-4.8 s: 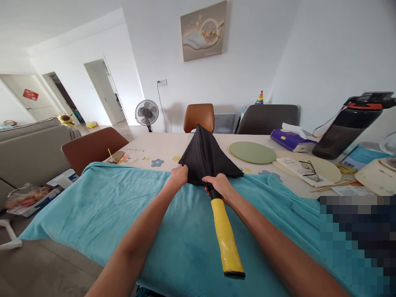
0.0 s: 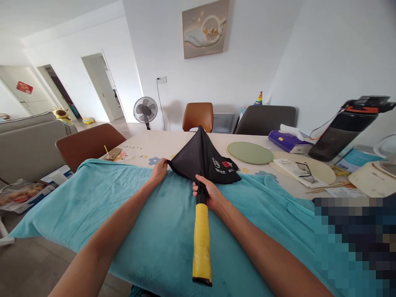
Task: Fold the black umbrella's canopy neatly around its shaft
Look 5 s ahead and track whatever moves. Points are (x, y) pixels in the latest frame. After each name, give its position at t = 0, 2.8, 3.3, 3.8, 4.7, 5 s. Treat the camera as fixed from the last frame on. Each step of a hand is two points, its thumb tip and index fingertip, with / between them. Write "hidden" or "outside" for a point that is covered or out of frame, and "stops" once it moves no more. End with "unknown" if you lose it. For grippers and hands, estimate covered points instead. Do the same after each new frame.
left hand: (166, 162)/(170, 162) (185, 161)/(188, 160) (222, 179)/(225, 173) (213, 163)/(215, 163) (178, 149)/(184, 149) (177, 150)/(182, 148)

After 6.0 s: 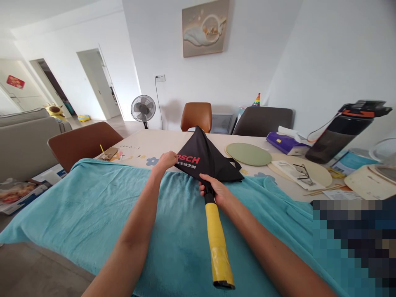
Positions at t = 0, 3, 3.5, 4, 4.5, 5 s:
left hand: (173, 160)/(176, 163) (199, 155)/(202, 159) (231, 169)/(240, 171) (233, 169)/(236, 172) (199, 142)/(204, 140) (170, 157)/(172, 158)

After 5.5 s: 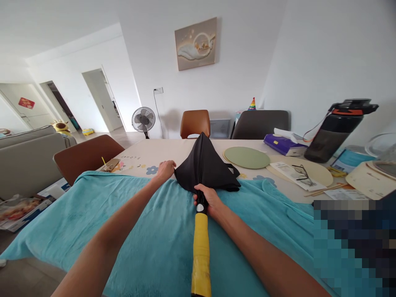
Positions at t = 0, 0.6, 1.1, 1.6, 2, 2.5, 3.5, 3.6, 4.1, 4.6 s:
black umbrella with yellow handle: (202, 178) (204, 177) (207, 171) (209, 170) (199, 180) stops
left hand: (171, 167)/(177, 168) (195, 172)/(200, 160) unknown
right hand: (195, 187)/(199, 189) (197, 184)/(200, 187) (201, 175)/(201, 177) (201, 177)/(203, 178) (188, 191)/(189, 193) (187, 193)/(188, 194) (192, 188)/(193, 188) (191, 190)/(191, 189) (189, 191)/(191, 192) (191, 190)/(194, 193)

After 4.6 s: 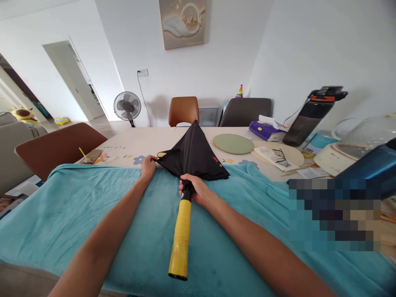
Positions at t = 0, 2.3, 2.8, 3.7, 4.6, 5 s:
left hand: (151, 162)/(156, 159) (180, 161)/(182, 165) (208, 160)/(215, 161) (178, 141)/(183, 140) (155, 158)/(158, 156) (151, 152)/(154, 149)

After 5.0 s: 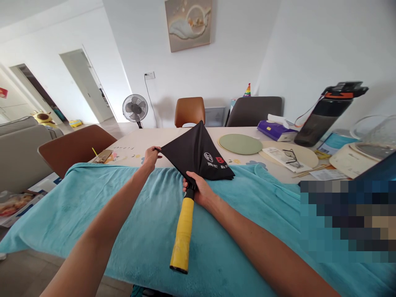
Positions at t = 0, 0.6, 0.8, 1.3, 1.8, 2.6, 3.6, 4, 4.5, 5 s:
left hand: (158, 152)/(161, 150) (159, 147)/(162, 146) (157, 160)/(162, 161) (192, 159)/(199, 154) unknown
right hand: (186, 172)/(187, 177) (186, 171)/(187, 177) (185, 171)/(188, 177) (186, 172)/(186, 176) (186, 174)/(186, 176) (184, 178)/(186, 180) (182, 179)/(184, 181) (183, 179)/(185, 181) (182, 177)/(185, 182) (183, 176)/(184, 180)

